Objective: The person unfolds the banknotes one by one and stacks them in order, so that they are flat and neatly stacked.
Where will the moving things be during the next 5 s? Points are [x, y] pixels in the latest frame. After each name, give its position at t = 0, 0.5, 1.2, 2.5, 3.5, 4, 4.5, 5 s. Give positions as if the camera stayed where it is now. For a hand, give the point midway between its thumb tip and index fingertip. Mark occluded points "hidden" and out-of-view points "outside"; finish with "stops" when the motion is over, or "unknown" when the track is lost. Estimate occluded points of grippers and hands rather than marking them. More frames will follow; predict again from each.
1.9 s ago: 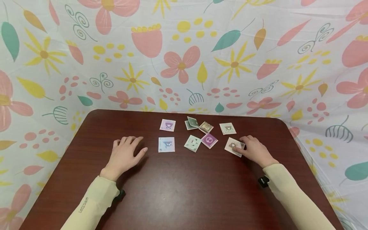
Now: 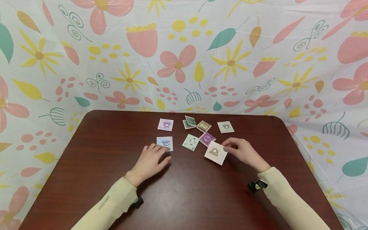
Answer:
beige 20 banknote: [216, 153] [207, 157] [197, 163] [194, 160] [197, 161] [201, 163] [199, 164] [195, 163]
left hand: [176, 154] [190, 156] [196, 152] [191, 153] [196, 152] [197, 154] [192, 157] [184, 157]
right hand: [229, 147] [219, 150] [208, 154] [206, 152] [209, 153] [212, 153] [218, 152] [217, 155]

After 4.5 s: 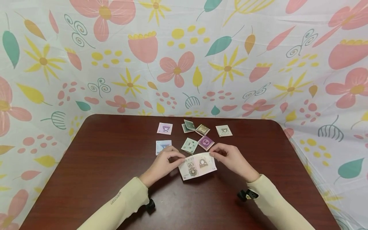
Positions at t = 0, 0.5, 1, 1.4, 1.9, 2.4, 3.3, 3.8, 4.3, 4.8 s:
beige 20 banknote: [197, 166] [193, 166] [191, 167] [191, 169] stops
left hand: [191, 159] [183, 159] [183, 164] [184, 166] [183, 166] [179, 165] [177, 143] [174, 145] [168, 147] [165, 147]
right hand: [216, 154] [216, 157] [213, 164] [212, 167] stops

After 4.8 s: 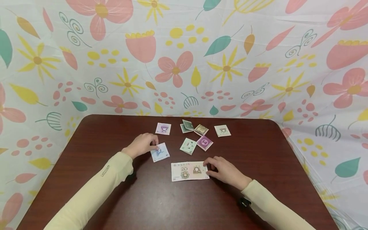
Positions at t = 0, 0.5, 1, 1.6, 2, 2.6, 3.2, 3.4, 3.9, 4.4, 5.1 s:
blue 10 banknote: [160, 152] [158, 148] [167, 148] [181, 157] [184, 158] [187, 158] [188, 159] [189, 160] [189, 163] [188, 162] [190, 155]
left hand: [163, 148] [159, 144] [167, 147] [180, 156] [183, 157] [185, 157] [186, 159] [186, 159] [181, 151] [182, 152] [178, 156]
right hand: [212, 169] [212, 170] [211, 168] [202, 156] [199, 153] [200, 152] [200, 153] [201, 154] [202, 156] [206, 155] [214, 149]

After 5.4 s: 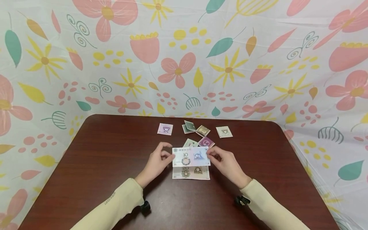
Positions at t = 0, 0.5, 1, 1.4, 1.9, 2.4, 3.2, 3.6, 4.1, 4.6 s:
blue 10 banknote: [191, 157] [191, 165] [191, 168] stops
left hand: [179, 153] [182, 163] [182, 166] [182, 167] [182, 168] [181, 168] [181, 168] [177, 153] [174, 128] [176, 126]
right hand: [214, 156] [213, 165] [212, 168] stops

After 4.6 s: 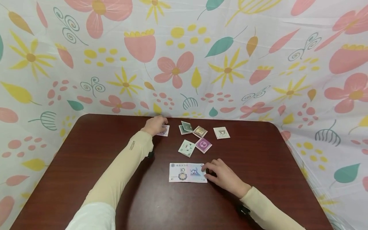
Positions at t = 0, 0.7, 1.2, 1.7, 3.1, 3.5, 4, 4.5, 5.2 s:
light purple 5 banknote: [163, 130] [159, 136] [158, 137] [160, 136] [183, 149] [188, 157] [188, 159] stops
left hand: [172, 127] [166, 129] [163, 129] [163, 128] [181, 152] [186, 161] [186, 163] stops
right hand: [210, 173] [210, 173] [210, 173] [210, 174] [206, 163] [204, 153] [202, 153] [201, 155] [203, 157]

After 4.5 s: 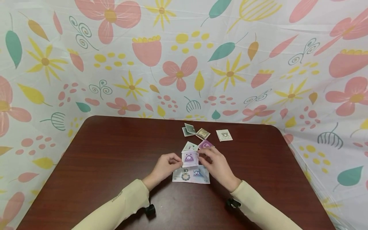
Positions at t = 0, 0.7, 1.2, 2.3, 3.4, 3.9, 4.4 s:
light purple 5 banknote: [190, 159] [192, 161] [192, 163] [192, 164] [191, 163] [192, 164] [191, 171]
left hand: [188, 164] [190, 166] [189, 165] [184, 160] [180, 162] [182, 164] [182, 169]
right hand: [204, 156] [205, 157] [206, 159] [213, 159] [213, 163] [213, 165] [212, 171]

